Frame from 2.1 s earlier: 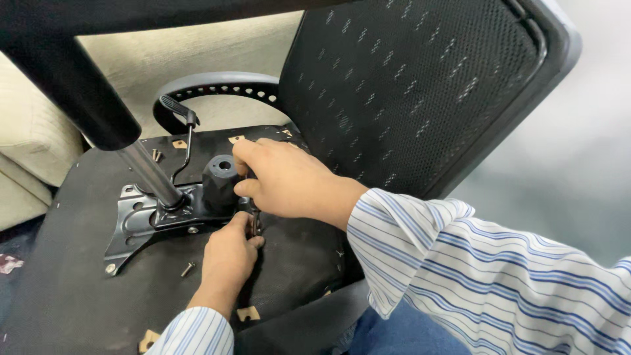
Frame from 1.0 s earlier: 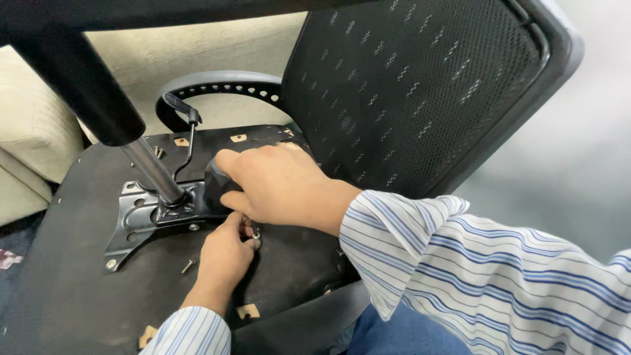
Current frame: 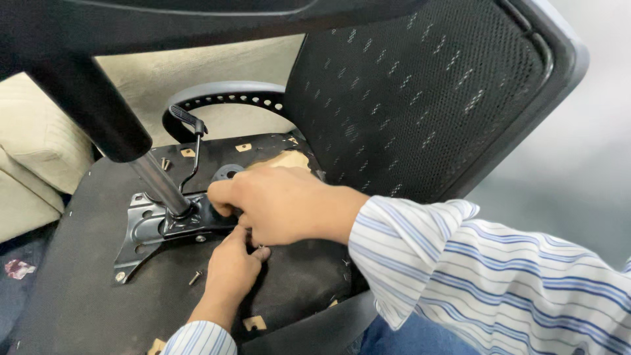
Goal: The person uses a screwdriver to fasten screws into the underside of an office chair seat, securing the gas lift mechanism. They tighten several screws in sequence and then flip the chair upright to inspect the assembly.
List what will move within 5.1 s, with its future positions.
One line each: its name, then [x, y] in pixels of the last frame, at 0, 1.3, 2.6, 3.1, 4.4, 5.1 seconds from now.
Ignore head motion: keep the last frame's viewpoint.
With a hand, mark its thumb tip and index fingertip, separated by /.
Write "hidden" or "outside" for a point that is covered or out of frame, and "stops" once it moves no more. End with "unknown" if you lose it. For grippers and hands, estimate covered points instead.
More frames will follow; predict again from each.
right hand: [254, 227]/[234, 214] [233, 220]/[229, 195] [249, 222]/[226, 210] [240, 227]/[221, 200] [239, 230]/[218, 208] [226, 228]/[224, 209]

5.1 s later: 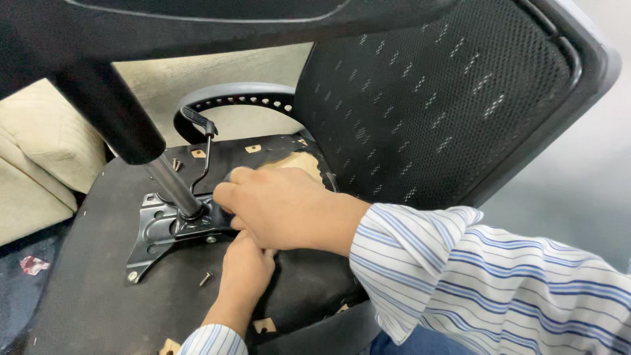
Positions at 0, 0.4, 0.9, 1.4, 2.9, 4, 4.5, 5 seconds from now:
left hand: [275, 243]/[269, 233] [273, 242]/[266, 230] [276, 245]/[270, 237] [271, 243]/[266, 235] [252, 253]/[258, 237] [256, 253]/[259, 242] [257, 253]/[256, 238] [257, 257]/[257, 234]
right hand: [237, 229]/[235, 210] [254, 234]/[234, 210] [255, 235]/[238, 207] [255, 238]/[235, 218] [259, 217]/[265, 193] [255, 241]/[234, 225] [244, 239]/[229, 229] [250, 242]/[244, 229]

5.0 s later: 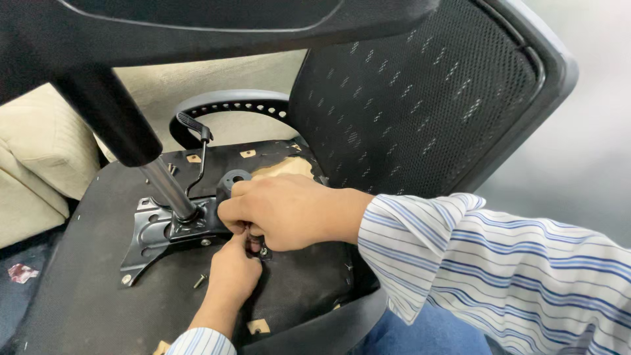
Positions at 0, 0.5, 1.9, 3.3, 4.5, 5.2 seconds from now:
red and black screwdriver: [258, 242] [259, 228] hidden hidden [273, 223] [295, 203]
left hand: [253, 259]/[254, 237] [254, 255]/[254, 240] [257, 258]/[252, 240] [253, 258]/[252, 238] [265, 252]/[258, 240] [259, 249]/[265, 246]
right hand: [247, 241]/[242, 229] [255, 233]/[241, 215] [242, 233]/[241, 209] [256, 237]/[243, 214] [270, 211]/[270, 195] [301, 183]/[307, 175]

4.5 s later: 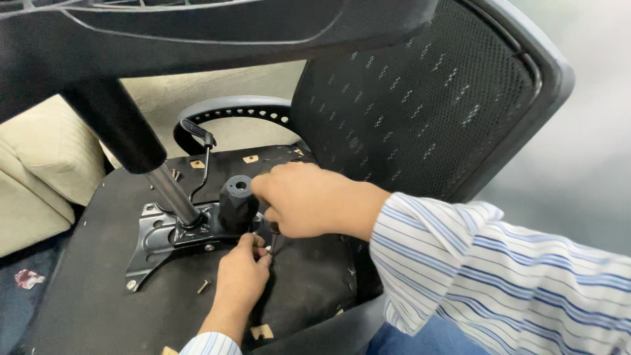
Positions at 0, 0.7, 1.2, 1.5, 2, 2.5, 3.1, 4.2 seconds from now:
red and black screwdriver: [275, 229] [296, 209] [288, 206] [286, 208] [285, 207] [284, 207] [284, 204] [296, 208]
left hand: [267, 257]/[260, 245] [262, 254]/[267, 251] [273, 257]/[256, 260] [270, 256]/[258, 257] [273, 257]/[256, 263] [273, 257]/[256, 260] [271, 254]/[255, 243] [271, 260]/[260, 252]
right hand: [272, 217]/[271, 200] [302, 188]/[307, 181] [299, 187]/[305, 179] [298, 189]/[304, 185] [299, 187]/[304, 184] [299, 188]/[304, 185] [299, 187]/[303, 185] [303, 197]/[306, 178]

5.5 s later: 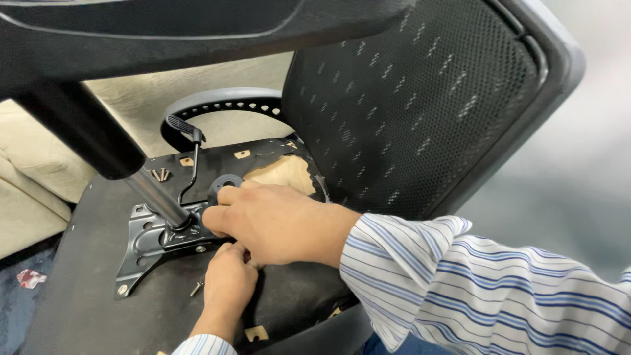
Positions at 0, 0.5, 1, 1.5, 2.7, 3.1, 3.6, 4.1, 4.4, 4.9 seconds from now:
right hand: [249, 258]/[226, 231] [246, 251]/[229, 227] [248, 246]/[231, 212] [254, 246]/[230, 217] [248, 246]/[229, 209] [245, 244]/[229, 220] [246, 241]/[230, 224] [247, 231]/[234, 222] [255, 221]/[249, 202] [261, 227]/[249, 195]

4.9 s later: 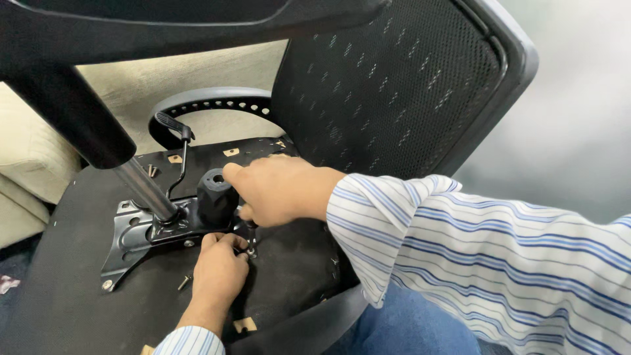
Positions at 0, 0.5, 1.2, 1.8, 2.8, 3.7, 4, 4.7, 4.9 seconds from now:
right hand: [252, 214]/[240, 185] [236, 223]/[233, 197] [240, 221]/[228, 193] [234, 232]/[222, 197] [226, 241]/[207, 218] [226, 227]/[222, 200] [234, 229]/[223, 195] [213, 241]/[199, 218] [226, 230]/[224, 207]

